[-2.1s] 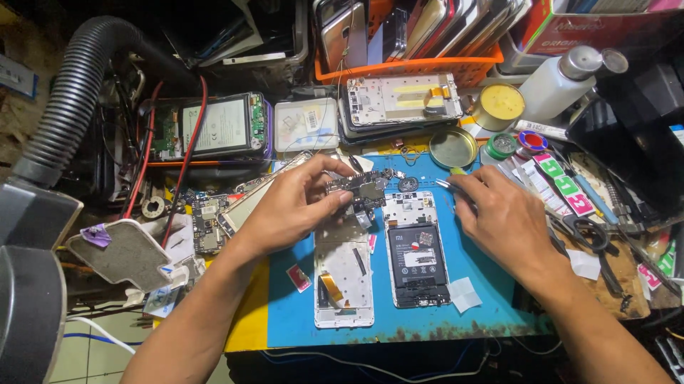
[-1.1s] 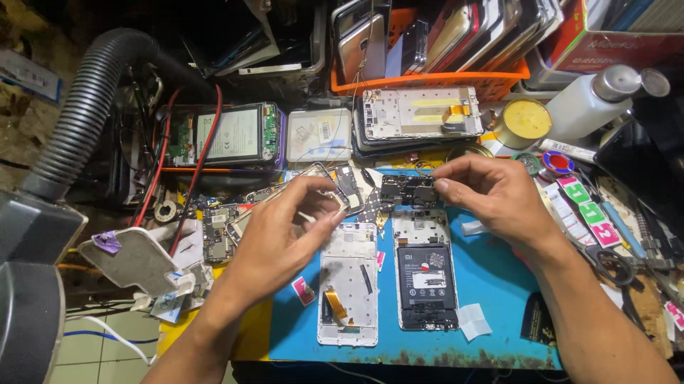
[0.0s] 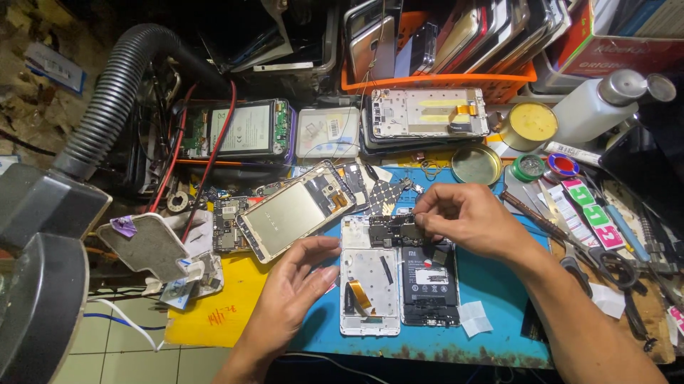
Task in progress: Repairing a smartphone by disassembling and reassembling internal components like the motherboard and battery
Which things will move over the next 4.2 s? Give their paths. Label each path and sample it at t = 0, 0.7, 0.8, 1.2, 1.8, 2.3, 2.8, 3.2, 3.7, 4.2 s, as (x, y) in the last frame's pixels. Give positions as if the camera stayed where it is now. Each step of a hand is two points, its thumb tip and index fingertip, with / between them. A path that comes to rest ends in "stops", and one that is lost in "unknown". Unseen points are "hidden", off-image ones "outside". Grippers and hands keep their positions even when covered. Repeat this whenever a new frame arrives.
phone motherboard: (398, 231) (410, 204) (410, 224) (400, 244) (456, 174) (456, 168) stops
white phone frame with orange flex cable: (370, 276) (370, 276) (370, 276) (375, 280) (374, 278) (365, 272) (364, 268) (351, 285) (357, 301) (358, 306)
metal tweezers: hidden hidden hidden hidden (468, 203) (468, 203) (488, 208) (457, 200) (425, 200) hidden
left hand: (336, 272)/(337, 244) (327, 263)/(318, 236) (343, 279)/(338, 252) (347, 263)/(337, 227) (360, 245)/(358, 216) (351, 226)/(369, 205) (361, 215)/(381, 203) (371, 230)/(385, 233) (372, 247)/(391, 228) (375, 249)/(391, 225)
right hand: (419, 222)/(418, 223) (437, 199)/(437, 197) (433, 214)/(432, 214) (428, 233)/(423, 235) (485, 170)/(481, 170) (520, 144)/(517, 139) (491, 220)/(489, 203) (457, 209)/(456, 193) (433, 212)/(435, 214) (424, 203)/(428, 208)

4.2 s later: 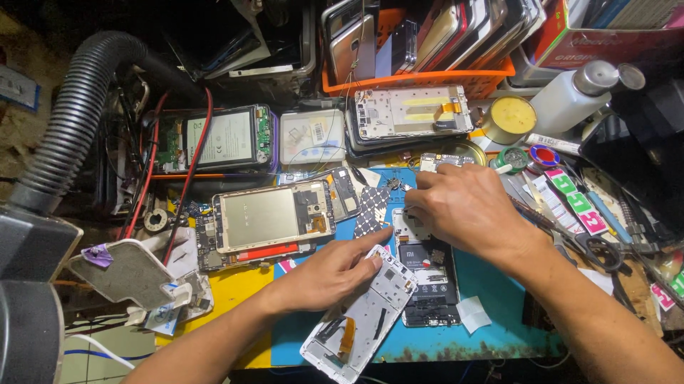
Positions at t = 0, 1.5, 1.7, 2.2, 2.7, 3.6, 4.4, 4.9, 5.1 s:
white phone frame with orange flex cable: (359, 315) (360, 312) (361, 314) (362, 312) (362, 309) (377, 297) (378, 295) (380, 301) (381, 301)
metal tweezers: hidden hidden hidden (430, 203) (421, 207) (430, 222) (403, 257) (412, 233) (413, 233)
left hand: (373, 255)/(386, 228) (374, 253)/(389, 226) (375, 255)/(389, 227) (382, 254)/(395, 224) (375, 249)/(390, 225) (367, 247)/(381, 237) (367, 250)/(381, 235) (379, 257)/(378, 254) (380, 259)/(389, 246)
right hand: (417, 204)/(421, 209) (419, 202)/(421, 211) (421, 209)/(424, 211) (414, 212)/(415, 204) (414, 211)/(414, 208) (398, 207)/(405, 207) (380, 231)/(380, 231) (384, 241)/(385, 240) (382, 243)/(386, 242)

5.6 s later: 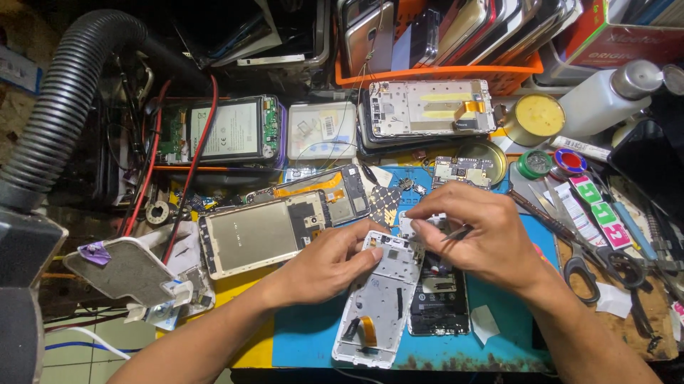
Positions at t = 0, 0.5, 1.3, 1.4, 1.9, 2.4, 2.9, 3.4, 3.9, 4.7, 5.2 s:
white phone frame with orange flex cable: (379, 299) (367, 311) (337, 348) (341, 345) (375, 318) (379, 305) (374, 333) (373, 322) (378, 293) (368, 287) (366, 288)
gold-edged phone screen assembly: (264, 235) (264, 235) (296, 211) (311, 206) (330, 210) (330, 210) (329, 212) (600, 218) (594, 224) stops
metal tweezers: (457, 233) (397, 245) (369, 231) (382, 225) (427, 220) (423, 252) (381, 247) (663, 290) (563, 267) (419, 233) (412, 233)
left hand: (381, 251)/(388, 250) (380, 262)/(380, 265) (373, 306)/(366, 312) (371, 304)/(373, 311) (383, 271)/(397, 270) (380, 254)/(395, 251) (390, 293)/(390, 301) (382, 277)/(394, 276) (374, 243)/(388, 242) (377, 240)/(388, 236) (372, 237)/(385, 236)
right hand: (415, 225)/(410, 220) (392, 227)/(356, 211) (346, 230)/(359, 208) (359, 218)/(368, 197) (400, 202)/(398, 193) (386, 243)/(380, 228) (370, 219)/(377, 222) (648, 251)/(636, 259) (554, 266)/(544, 247) (401, 238)/(391, 223) (396, 238)/(388, 225)

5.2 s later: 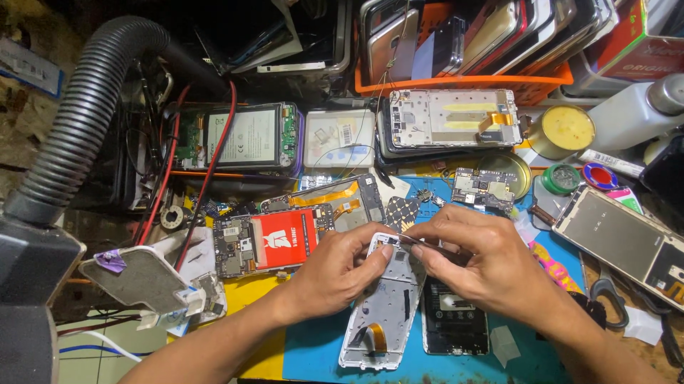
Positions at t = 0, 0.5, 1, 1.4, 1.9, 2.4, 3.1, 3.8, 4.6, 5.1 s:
white phone frame with orange flex cable: (383, 302) (380, 301) (384, 309) (383, 308) (381, 314) (383, 317) (373, 307) (371, 308) (374, 301) (373, 311)
metal tweezers: (432, 246) (430, 246) (433, 240) (428, 241) (428, 250) (433, 239) (428, 249) (427, 254) (428, 252) (417, 252)
left hand: (390, 249)/(403, 248) (388, 246)/(400, 246) (395, 268)/(403, 253) (392, 262)/(404, 248) (393, 271)/(408, 252) (395, 270)/(395, 263) (389, 251)/(389, 255) (390, 255)/(390, 259) (387, 248)/(393, 252) (392, 260)/(386, 271)
right hand: (415, 251)/(406, 237) (412, 252)/(405, 237) (398, 249)/(406, 245) (399, 253)/(404, 239) (400, 252)/(412, 254) (399, 253)/(405, 254) (395, 250)/(402, 244) (398, 248)/(402, 244) (414, 256)/(410, 245) (413, 262)/(405, 247)

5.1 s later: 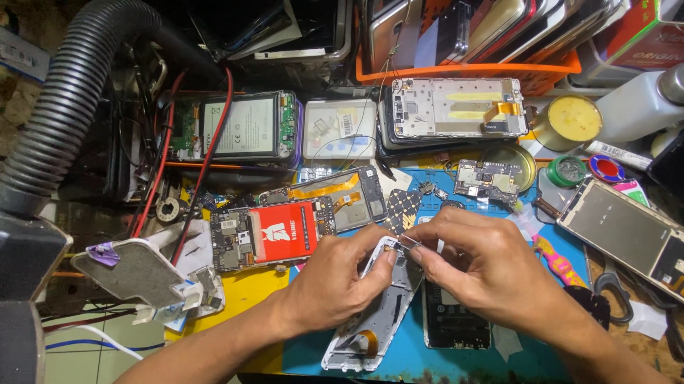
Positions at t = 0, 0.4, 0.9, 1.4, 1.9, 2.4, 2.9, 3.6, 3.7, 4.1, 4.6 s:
metal tweezers: (419, 245) (425, 245) (424, 248) (426, 250) (430, 244) (430, 240) (430, 242) (434, 239) (433, 239) (437, 236) (440, 236)
left hand: (393, 253)/(386, 264) (390, 246)/(380, 255) (387, 245)/(384, 252) (388, 246)/(386, 251) (388, 246)/(387, 251) (389, 249)/(391, 251) (389, 251)/(379, 258) (390, 251)/(386, 258) (390, 251)/(382, 260) (393, 255)/(381, 264) (390, 251)/(392, 249)
right hand: (414, 255)/(406, 240) (409, 246)/(402, 235) (407, 254)/(400, 236) (409, 252)/(396, 235) (408, 253)/(405, 234) (402, 245)/(404, 237) stops

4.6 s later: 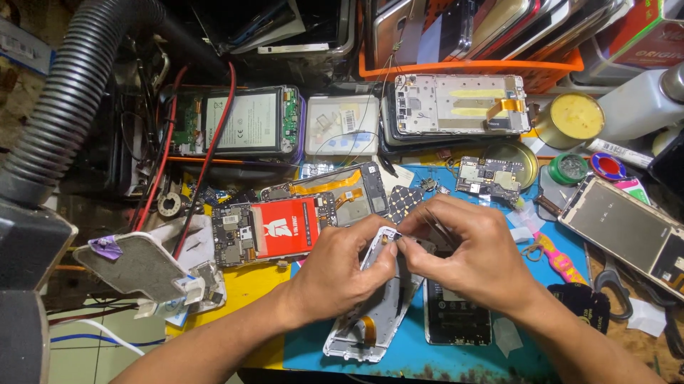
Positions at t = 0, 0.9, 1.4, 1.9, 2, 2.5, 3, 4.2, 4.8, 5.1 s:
metal tweezers: (442, 234) (427, 249) (449, 229) (448, 236) (446, 238) (423, 251) (444, 241) (441, 238) (421, 239) (421, 240)
left hand: (392, 248)/(394, 246) (392, 249)/(398, 243) (392, 245)/(397, 243) (394, 248)/(395, 250) (394, 249)/(400, 243) (392, 248)/(399, 242) (395, 255)/(399, 241) (392, 238)/(403, 234) (395, 247)/(393, 252) (394, 246)/(379, 258)
right hand: (404, 242)/(407, 234) (398, 238)/(397, 225) (410, 236)/(408, 233) (405, 237)/(411, 234) (402, 238)/(410, 235) (401, 241)/(402, 234) (402, 239)/(412, 238) (423, 243)/(423, 221) (410, 251)/(413, 249) (409, 246)/(412, 248)

